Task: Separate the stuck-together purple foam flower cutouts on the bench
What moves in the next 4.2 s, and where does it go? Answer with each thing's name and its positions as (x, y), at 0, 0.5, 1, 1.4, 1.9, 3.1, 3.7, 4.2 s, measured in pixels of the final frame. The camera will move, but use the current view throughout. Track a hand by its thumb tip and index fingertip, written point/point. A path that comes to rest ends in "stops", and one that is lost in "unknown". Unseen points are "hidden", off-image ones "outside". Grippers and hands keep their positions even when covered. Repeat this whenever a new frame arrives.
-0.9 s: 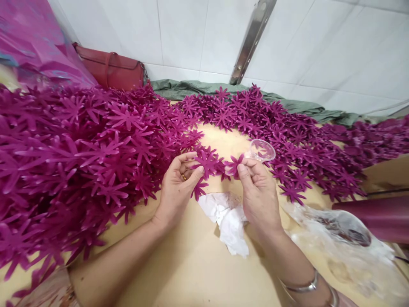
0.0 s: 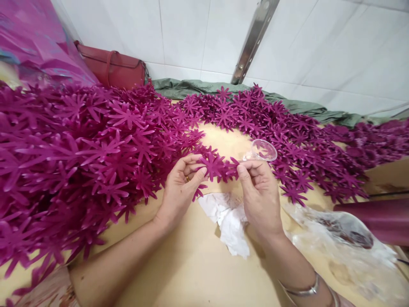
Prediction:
stack of purple foam flower cutouts: (210, 165) (217, 169) (209, 164) (217, 169) (209, 164) (216, 166) (217, 168) (209, 162)
left hand: (208, 168)/(201, 159) (217, 177)/(211, 165) (207, 167)/(200, 160) (217, 176)/(211, 166) (206, 166)/(200, 158) (216, 170)/(210, 169) (218, 171)/(213, 172) (201, 161)/(198, 165)
right hand: (238, 166)/(238, 168) (223, 175)/(221, 176) (240, 166)/(238, 166) (222, 175)/(221, 177) (233, 169)/(232, 160) (222, 172)/(218, 171) (223, 172)/(219, 175) (238, 164)/(234, 165)

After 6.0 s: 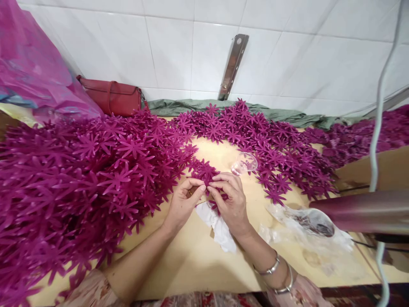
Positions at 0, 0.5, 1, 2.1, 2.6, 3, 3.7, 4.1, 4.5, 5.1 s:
stack of purple foam flower cutouts: (207, 183) (209, 184) (204, 180) (204, 178) (207, 184) (207, 184) (208, 185) (208, 182) (227, 178) (220, 179)
left hand: (206, 186)/(203, 186) (208, 186)/(203, 189) (200, 181)/(197, 186) (198, 180)/(197, 183) (207, 185)/(205, 185) (206, 185)/(203, 188) (206, 186)/(203, 191) (201, 182)/(198, 187) (193, 176)/(190, 181) (194, 178)/(199, 173)
right hand: (211, 187)/(209, 186) (215, 186)/(213, 192) (224, 179)/(223, 177) (223, 179)/(223, 172) (213, 186)/(209, 189) (211, 187)/(209, 190) (212, 187)/(212, 193) (216, 182)/(217, 189) (234, 171)/(230, 173) (221, 178)/(222, 181)

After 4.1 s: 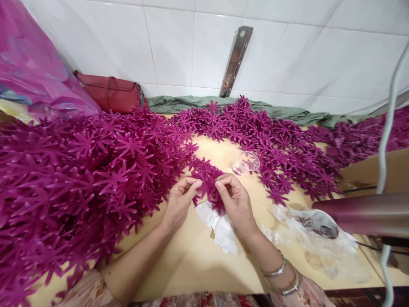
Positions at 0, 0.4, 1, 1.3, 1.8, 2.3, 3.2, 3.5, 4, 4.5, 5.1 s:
stack of purple foam flower cutouts: (208, 182) (228, 177) (222, 178) (213, 182) (208, 180) (221, 175) (208, 181) (208, 182) (212, 185) (229, 171) (208, 177)
left hand: (201, 182)/(199, 187) (193, 176)/(191, 180) (195, 178)/(199, 173) (210, 189)/(208, 176) (201, 181)/(198, 179) (199, 180)/(195, 181) (206, 188)/(198, 177) (207, 190)/(202, 177) (207, 191)/(207, 189) (195, 184)/(196, 169) (197, 183)/(200, 174)
right hand: (217, 182)/(218, 189) (236, 171)/(231, 173) (222, 177)/(224, 180) (215, 183)/(218, 188) (215, 183)/(217, 184) (225, 176)/(221, 178) (213, 186)/(216, 191) (212, 187)/(217, 193) (210, 191)/(219, 198) (227, 177)/(229, 170) (219, 184)/(216, 180)

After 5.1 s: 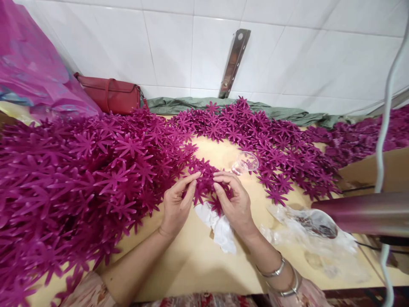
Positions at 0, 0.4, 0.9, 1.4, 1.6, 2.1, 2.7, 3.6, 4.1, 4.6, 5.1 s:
stack of purple foam flower cutouts: (207, 177) (206, 180) (211, 183) (214, 179) (221, 176) hidden hidden hidden hidden hidden hidden
small heap of purple foam flowers: (204, 172) (204, 172) (204, 172) (204, 172) (204, 172) (204, 172) (203, 177) (182, 164) hidden hidden hidden
purple foam flower cutout: hidden hidden hidden hidden hidden hidden hidden hidden (277, 178) (244, 190) (220, 204)
left hand: (196, 183)/(199, 174) (206, 188)/(199, 174) (208, 190)/(206, 178) (195, 180)/(196, 179) (193, 178)/(192, 173) (198, 187)/(198, 177) (222, 194)/(231, 188) (199, 175)/(205, 167) (185, 163)/(187, 155) (187, 165)/(188, 156) (192, 167)/(195, 159)
right hand: (217, 184)/(215, 180) (210, 186)/(213, 177) (213, 185)/(214, 192) (219, 181)/(221, 190) (223, 177)/(225, 182) (226, 176)/(224, 169) (247, 176)/(240, 170) (223, 189)/(212, 187) (273, 175)/(271, 169) (251, 194)/(239, 190) (225, 208)/(212, 206)

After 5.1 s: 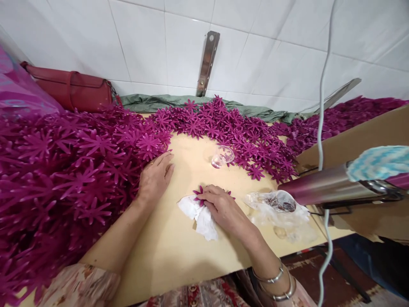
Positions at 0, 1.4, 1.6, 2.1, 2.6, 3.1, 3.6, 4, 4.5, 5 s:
purple foam flower cutout: (201, 196) (204, 195) (204, 195) (201, 194) (209, 193) (210, 193) (205, 191) (201, 181) stops
left hand: (172, 164)/(175, 156) (194, 185)/(202, 182) (195, 186)/(202, 182) (193, 189)/(200, 193) (193, 188)/(205, 183) (195, 187)/(204, 180) (204, 196)/(209, 184) (199, 187)/(200, 174) (195, 183)/(199, 169) (195, 183)/(200, 170)
right hand: (206, 200)/(194, 200) (228, 183)/(227, 173) (233, 181)/(230, 173) (202, 202)/(198, 194) (219, 191)/(210, 188) (217, 186)/(215, 184) (211, 192)/(211, 184) (209, 190)/(206, 181) (205, 183)/(200, 179) (205, 183)/(200, 180)

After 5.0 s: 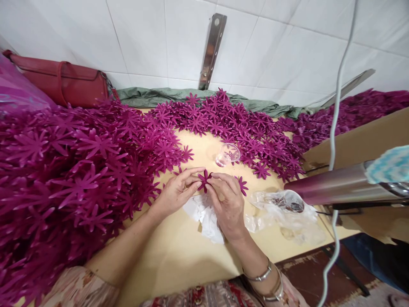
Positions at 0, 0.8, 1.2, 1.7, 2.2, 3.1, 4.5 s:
purple foam flower cutout: (204, 181) (205, 182) (204, 180) (186, 157) (186, 157) (191, 153) (191, 153)
purple foam flower cutout: (242, 185) (242, 185) (242, 185) (234, 185) (209, 197) (196, 173) (199, 170)
left hand: (200, 184)/(204, 169) (202, 186)/(206, 172) (199, 183)/(206, 174) (177, 165)/(183, 159) (176, 165)/(180, 159) (196, 176)/(192, 163) (196, 174)/(197, 173)
right hand: (210, 184)/(205, 181) (212, 185)/(205, 187) (219, 184)/(214, 179) (235, 183)/(237, 181) (215, 192)/(217, 180) (202, 175)/(200, 177) (205, 172)/(202, 178)

